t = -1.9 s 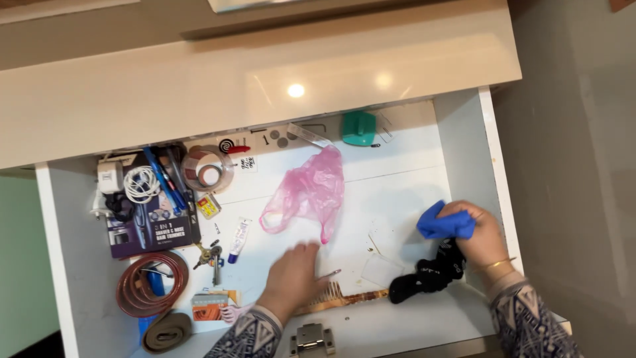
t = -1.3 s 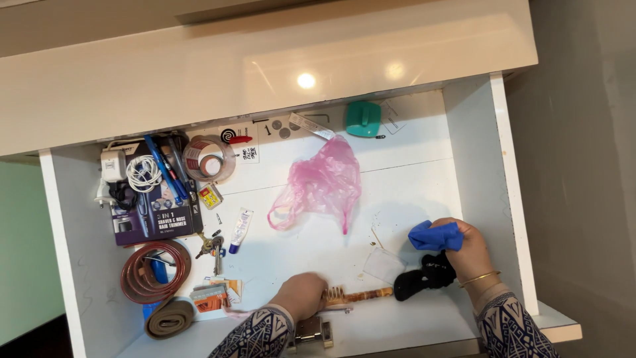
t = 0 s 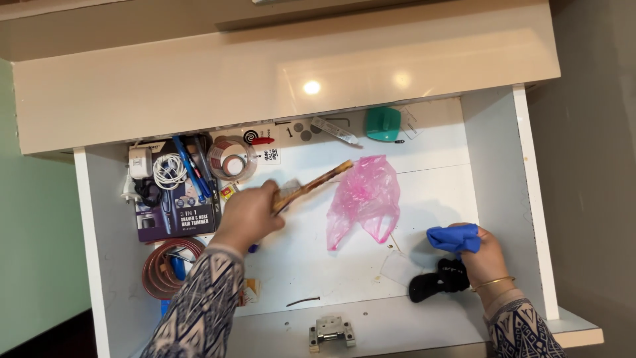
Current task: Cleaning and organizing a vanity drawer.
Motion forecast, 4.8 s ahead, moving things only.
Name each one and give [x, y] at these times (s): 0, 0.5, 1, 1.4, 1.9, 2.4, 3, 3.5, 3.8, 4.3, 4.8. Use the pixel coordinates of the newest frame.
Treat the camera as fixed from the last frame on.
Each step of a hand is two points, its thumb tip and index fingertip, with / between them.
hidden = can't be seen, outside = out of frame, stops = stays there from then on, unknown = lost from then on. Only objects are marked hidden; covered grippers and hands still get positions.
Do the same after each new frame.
blue cloth: [453, 239] [490, 244] [523, 273] [465, 217] [393, 219] [478, 217] [422, 189] [408, 198] [400, 207] [360, 235] [273, 279]
pink plastic bag: [365, 199] [365, 199] [365, 199] [332, 164] [247, 157] stops
wooden comb: [303, 190] [328, 159] [321, 154] stops
pink, black and green hair brush: hidden [247, 227] [266, 208] stops
black sock: [439, 281] [439, 281] [470, 259] [343, 183] [277, 177] stops
clear plastic square: [399, 267] [399, 267] [399, 267] [399, 267] [399, 267] [399, 267] [350, 281] [310, 292] hidden hidden hidden
orange packet: [226, 297] [226, 297] [226, 297] [226, 297] [226, 297] [226, 297] [226, 297] [226, 297] [226, 297] [226, 297] [228, 284]
left hand: [280, 222]/[276, 200] [312, 176]/[311, 154] [454, 283]/[444, 260] [341, 199]/[330, 182] [322, 211]/[329, 197] [393, 269]/[396, 266] [393, 283]/[393, 272] [312, 275]/[314, 268] [307, 299]/[308, 300] [280, 290]/[280, 288] [233, 294]/[235, 293]
right hand: [457, 241]/[450, 231] [481, 243]/[479, 234] [515, 273]/[515, 259] [489, 227]/[484, 208] [417, 232]/[403, 211] [474, 231]/[477, 218] [423, 207]/[424, 190] [409, 212]/[409, 199] [402, 222]/[401, 210] [365, 244]/[361, 229] [275, 313]/[268, 314]

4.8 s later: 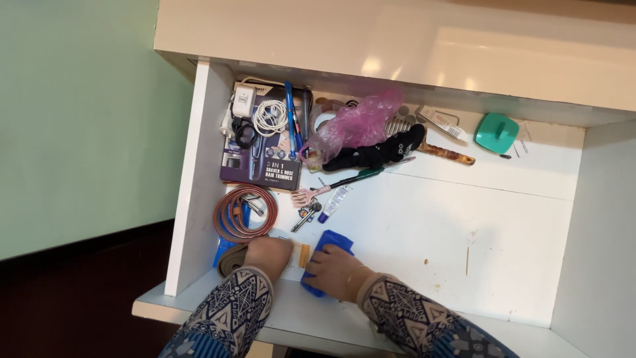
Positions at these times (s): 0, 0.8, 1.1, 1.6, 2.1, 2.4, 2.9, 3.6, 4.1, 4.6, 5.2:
blue cloth: [330, 251] [486, 225] [393, 192] [487, 204] [466, 249] [533, 261] [480, 264] [461, 236] [455, 213] [371, 258] [460, 277]
clear plastic square: hidden hidden [335, 267] [335, 257] [335, 248] stops
thin black stick: hidden hidden [339, 238] [365, 251] [366, 237] stops
orange packet: [282, 242] [269, 249] [263, 251] stops
left hand: [282, 252]/[282, 252] [307, 254]/[302, 248] [344, 249]/[336, 237] [375, 252]/[372, 230] [447, 314]/[438, 287] outside/[446, 333] outside/[453, 329] [433, 275]/[423, 271] [417, 284]/[408, 283] [371, 236]/[374, 237] [394, 246]/[396, 248]
right hand: [325, 283]/[318, 282] [477, 248]/[465, 243] [382, 216]/[377, 216] [492, 213]/[485, 206] [489, 256]/[480, 241] [540, 277]/[548, 272] [471, 282]/[490, 281] [482, 253]/[476, 230] [468, 221]/[463, 207] [374, 270]/[371, 246] [469, 286]/[459, 273]

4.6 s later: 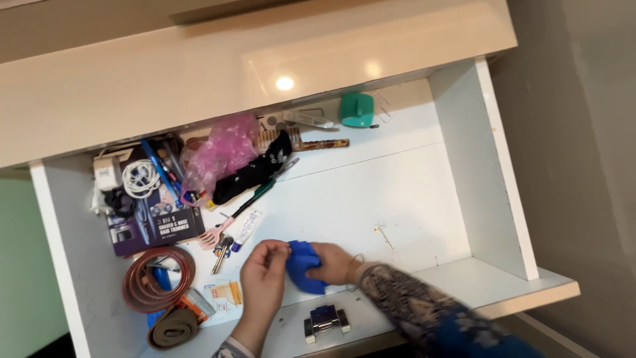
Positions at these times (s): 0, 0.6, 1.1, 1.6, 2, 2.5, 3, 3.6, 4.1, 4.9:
blue cloth: [303, 266] [384, 248] [401, 253] [414, 258] [398, 236] [417, 196] [402, 172] [347, 183] [343, 220] [387, 151]
left hand: [286, 248]/[291, 248] [306, 250]/[310, 250] [321, 246]/[324, 246] [331, 245]/[334, 247] [343, 250]/[345, 253] [344, 248]/[346, 251] [342, 248]/[345, 250] [339, 252]/[342, 253] [317, 250]/[321, 251] [307, 271]/[310, 274]
right hand: [309, 276]/[300, 255] [393, 254]/[383, 245] [413, 253]/[411, 253] [436, 253]/[435, 254] [421, 228]/[414, 227] [424, 220]/[427, 201] [422, 192]/[418, 175] [365, 182]/[356, 175] [354, 216]/[343, 212] [405, 164]/[388, 151]

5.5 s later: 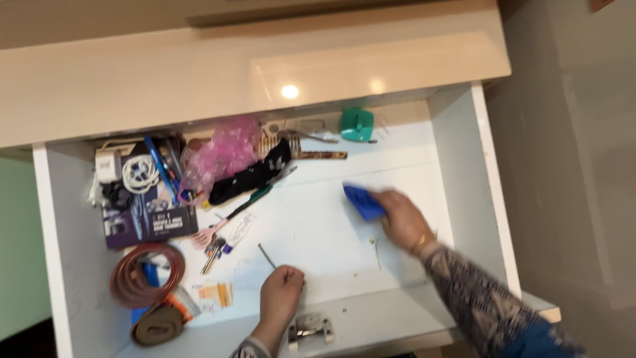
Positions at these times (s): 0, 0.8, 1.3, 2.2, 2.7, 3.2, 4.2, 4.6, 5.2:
blue cloth: [363, 201] [337, 171] stops
wooden toothpick: [378, 256] [378, 256] [378, 256] [378, 256] [378, 256] [378, 256] [378, 256] [355, 252] [337, 250]
left hand: [298, 275]/[301, 278] [299, 277]/[303, 278] [297, 278]/[302, 278] [339, 271]/[344, 271] [343, 253]/[352, 249] [337, 212]/[385, 209] [296, 225]/[337, 217] [311, 220]/[354, 213] [288, 214]/[345, 203]
right hand: [383, 215]/[370, 190] [382, 248]/[365, 244] [392, 229]/[382, 228] [379, 237]/[379, 218] [385, 224]/[387, 225] [359, 271]/[361, 246] [375, 229]/[380, 232] [338, 266]/[344, 262] [357, 219]/[364, 219]

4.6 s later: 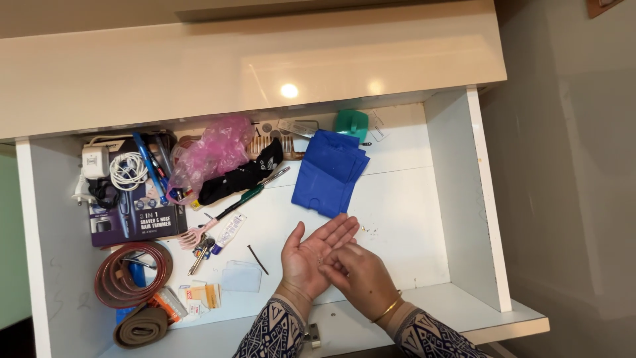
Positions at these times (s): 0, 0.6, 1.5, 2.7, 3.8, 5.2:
wooden toothpick: [338, 257] [319, 254] [295, 251] [286, 261] [289, 249] [310, 260]
left hand: [300, 222]/[344, 215] [275, 214]/[334, 205] [292, 225]/[317, 224] [290, 239]/[316, 241] [300, 221]/[331, 218] [304, 227]/[335, 220]
right hand: [324, 269]/[330, 265] [348, 221]/[355, 221] [374, 277]/[352, 237] [351, 270]/[368, 234] [372, 269]/[377, 232] [365, 232]/[364, 229]

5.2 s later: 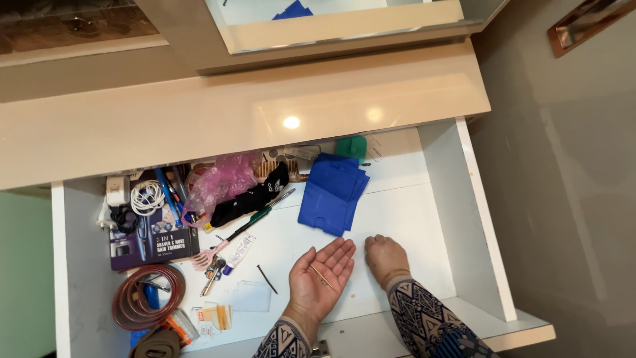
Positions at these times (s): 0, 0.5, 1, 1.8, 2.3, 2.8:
wooden toothpick: [321, 275] [335, 250] [306, 263] [250, 294] [219, 351] hidden
white vanity drawer: [280, 249] [280, 249] [280, 249] [292, 254] [301, 220] [258, 180]
left hand: [313, 248]/[343, 239] [331, 224]/[354, 216] [298, 235]/[321, 223] [232, 265]/[250, 249] [207, 320]/[214, 332] [212, 297]/[216, 310]
right hand: [372, 251]/[371, 248] [341, 274]/[341, 264] [317, 306]/[308, 290] outside [287, 306]/[284, 308] [245, 290]/[243, 283]

